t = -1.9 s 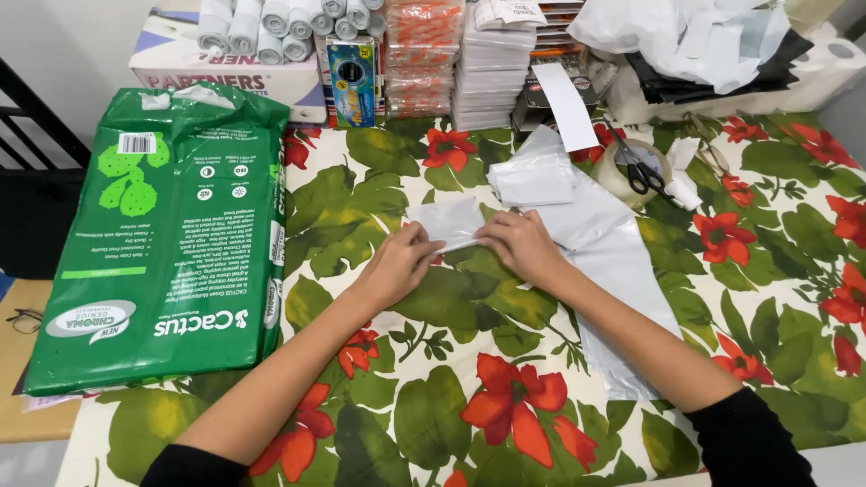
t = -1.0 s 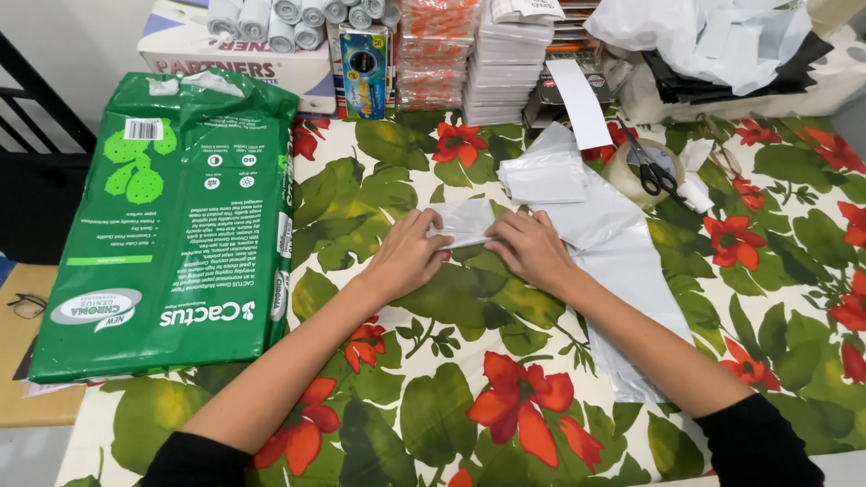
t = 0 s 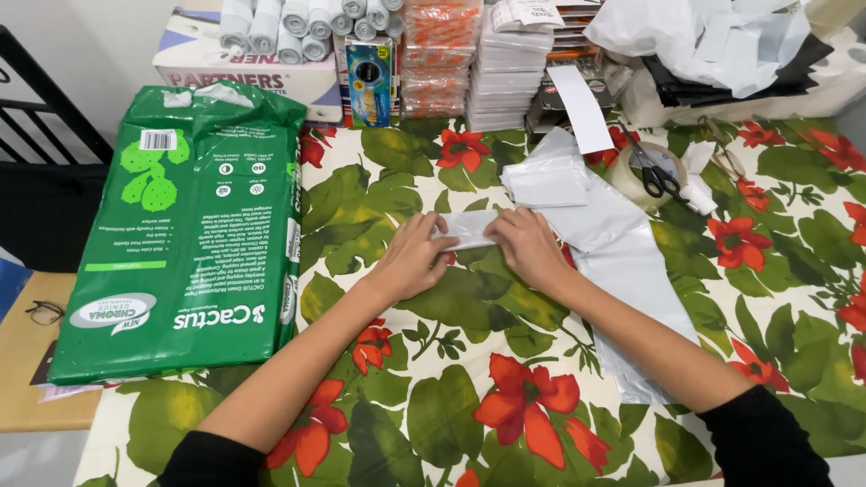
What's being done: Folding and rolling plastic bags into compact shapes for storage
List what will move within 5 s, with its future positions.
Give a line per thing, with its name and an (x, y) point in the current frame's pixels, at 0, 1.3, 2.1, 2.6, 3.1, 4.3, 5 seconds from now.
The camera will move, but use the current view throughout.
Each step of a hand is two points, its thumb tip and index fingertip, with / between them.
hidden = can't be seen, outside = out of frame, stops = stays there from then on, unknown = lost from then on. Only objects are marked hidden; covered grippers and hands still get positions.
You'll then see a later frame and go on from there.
small rolled white plastic bag: (470, 230) (470, 229) (472, 228) (468, 232) (470, 230) (459, 237) (493, 261)
left hand: (445, 260)/(453, 248) (445, 253)/(454, 242) (437, 239)/(455, 236) (443, 253)/(449, 242) (442, 244)/(451, 239) (446, 251)/(449, 239) (486, 237)/(483, 229)
right hand: (493, 236)/(490, 238) (490, 227)/(497, 219) (498, 229)/(496, 224) (492, 226)/(487, 224) (488, 232)/(485, 228) (479, 245)/(472, 233) (509, 329)/(508, 195)

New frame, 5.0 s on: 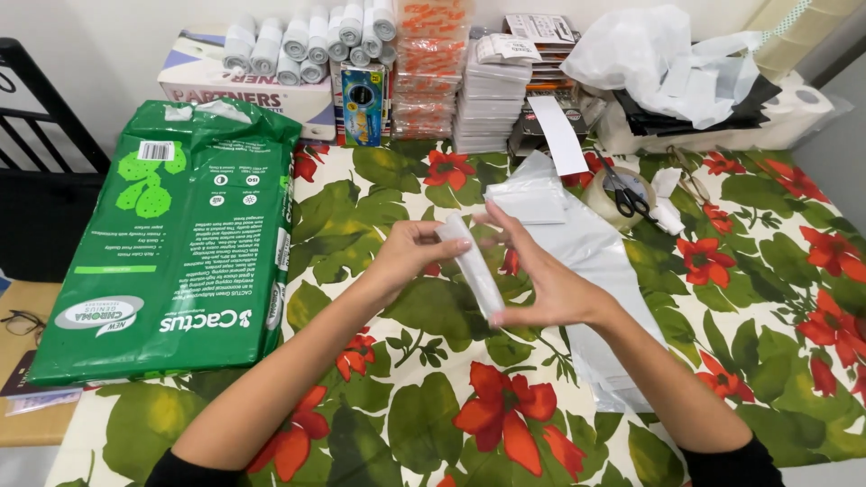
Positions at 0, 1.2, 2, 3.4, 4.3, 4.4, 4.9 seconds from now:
small rolled white plastic bag: (472, 268) (488, 300) (489, 283) (502, 310) (491, 322) (490, 318) (516, 306)
left hand: (467, 246)/(465, 240) (485, 281)/(489, 268) (482, 289)/(478, 266) (475, 304)/(483, 301) (477, 326)/(461, 336) (478, 327)/(466, 318) (480, 312)/(457, 313)
right hand: (486, 330)/(486, 206) (498, 368)/(470, 233) (488, 295)/(494, 289) (514, 324)/(513, 322) (502, 330)/(520, 316) (510, 321)/(507, 308) (548, 314)/(528, 300)

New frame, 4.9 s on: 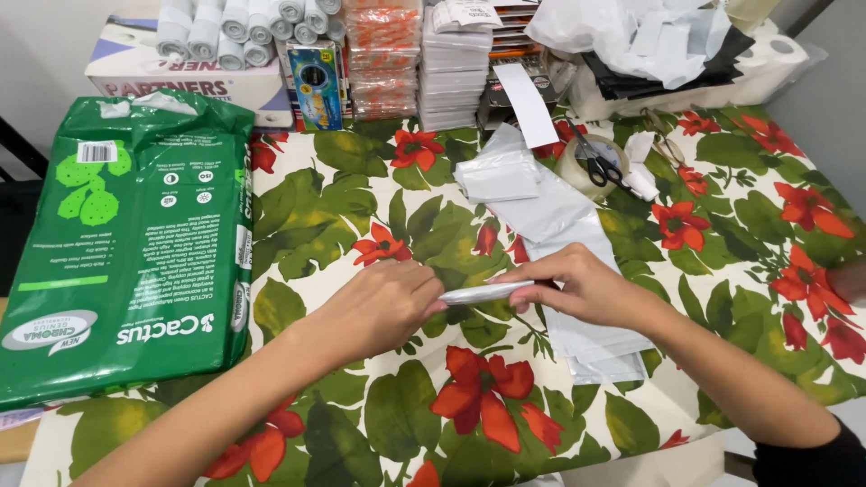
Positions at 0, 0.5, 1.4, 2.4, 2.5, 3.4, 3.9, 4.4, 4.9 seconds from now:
small rolled white plastic bag: (480, 292) (547, 325) (577, 329) (637, 197) (645, 199) (572, 205) (548, 212) (449, 247) (443, 262)
long flat white plastic bag: (568, 237) (568, 237) (568, 237) (602, 292) (606, 291) (533, 221) (470, 209) (389, 156) (407, 165)
left hand: (443, 301)/(421, 303) (504, 305)/(487, 302) (577, 296)/(559, 281) (587, 293)/(577, 286) (589, 281)/(581, 277) (473, 197)/(477, 208) (385, 120)/(441, 139) (332, 61)/(341, 57) (381, 77)/(373, 87)
right hand: (512, 298)/(491, 285) (538, 295)/(509, 334) (567, 317)/(551, 333) (641, 197)/(628, 201) (647, 198)/(634, 202) (576, 208)/(570, 203) (551, 226)/(537, 218) (456, 244)/(451, 244) (446, 259)/(444, 261)

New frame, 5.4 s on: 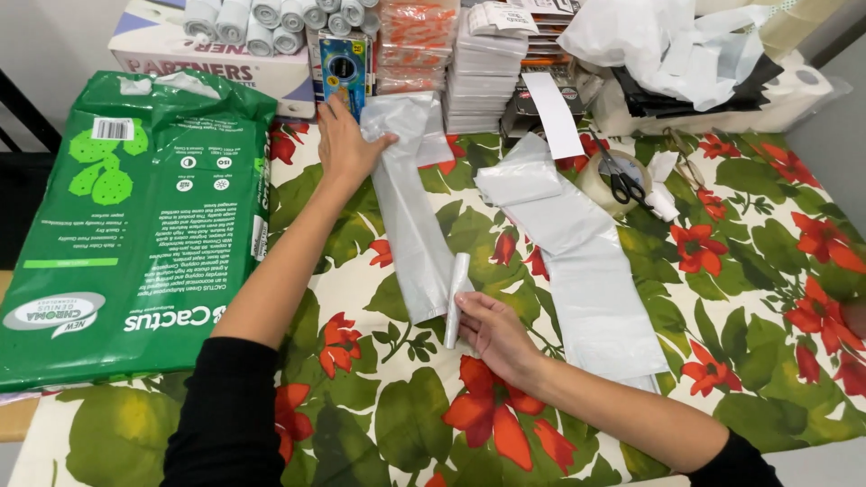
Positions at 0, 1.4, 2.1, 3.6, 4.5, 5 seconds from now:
small rolled white plastic bag: (456, 300) (438, 285) (440, 288) (446, 280) hidden hidden
long flat white plastic bag: (409, 210) (424, 192) (420, 189) stops
left hand: (393, 138)/(342, 96) (433, 179)/(432, 166) (419, 285)/(420, 287) (421, 279)/(425, 279) (420, 291)/(424, 280) (420, 281)/(422, 276)
right hand: (460, 300)/(453, 299) (437, 287)/(436, 278) (440, 285)/(435, 273) (474, 276)/(468, 251) (459, 278)/(456, 276) (466, 275)/(465, 272)

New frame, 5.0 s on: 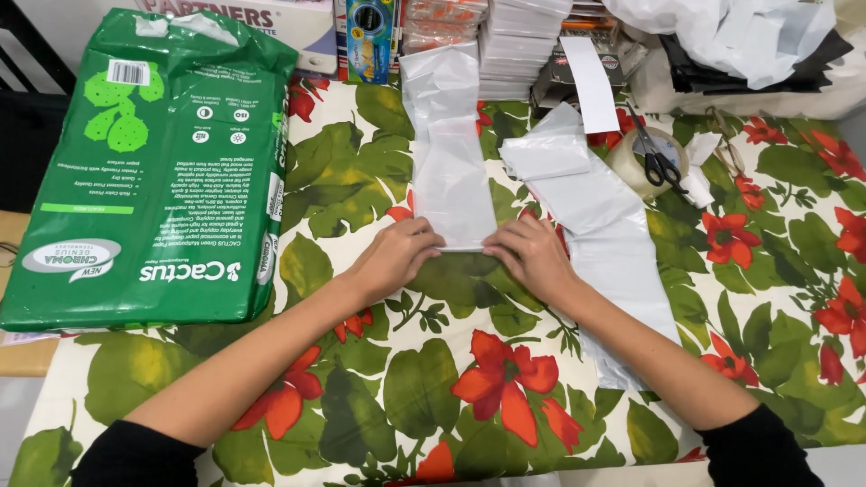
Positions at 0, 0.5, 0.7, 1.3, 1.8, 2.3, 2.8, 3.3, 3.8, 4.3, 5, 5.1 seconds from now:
left hand: (439, 251)/(441, 246) (438, 245)/(443, 238) (436, 243)/(441, 241) (436, 255)/(434, 245) (435, 239)/(444, 233) (430, 235)/(440, 234) (434, 236)/(442, 231) (427, 228)/(447, 229) (430, 232)/(441, 228) (420, 231)/(448, 226) (438, 246)/(445, 233) (438, 243)/(446, 233)
right hand: (487, 248)/(486, 245) (490, 243)/(493, 237) (487, 239)/(492, 234) (487, 234)/(486, 226) (488, 235)/(485, 232) (488, 229)/(493, 219) (485, 230)/(483, 230) (487, 217)/(489, 212) (484, 232)/(486, 227) (487, 228)/(487, 220) stops

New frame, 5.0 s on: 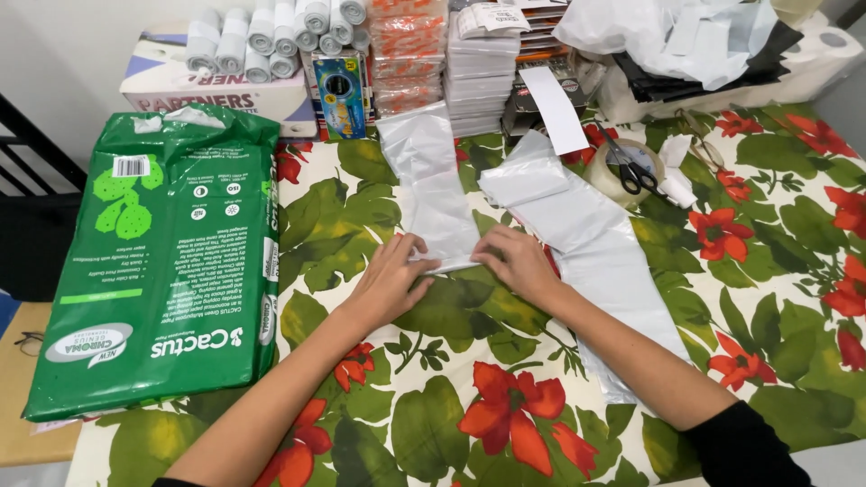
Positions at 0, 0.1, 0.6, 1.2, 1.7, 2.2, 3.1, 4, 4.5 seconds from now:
long flat white plastic bag: (432, 188) (431, 188) (430, 188) (431, 190) (430, 191) (430, 193) (427, 195) (434, 209) (438, 216)
left hand: (429, 283)/(434, 270) (428, 280)/(434, 269) (424, 272)/(433, 266) (421, 272)/(436, 268) (430, 279)/(434, 270) (425, 273)/(439, 268) (432, 281)/(436, 268) (439, 286)/(437, 270) (442, 305)/(441, 288)
right hand: (473, 258)/(475, 255) (474, 257)/(474, 255) (476, 261)/(476, 259) (481, 261)/(485, 254) (467, 267)/(468, 263) (473, 262)/(476, 252) (461, 267)/(460, 260) (465, 283)/(462, 272) (468, 303)/(463, 285)

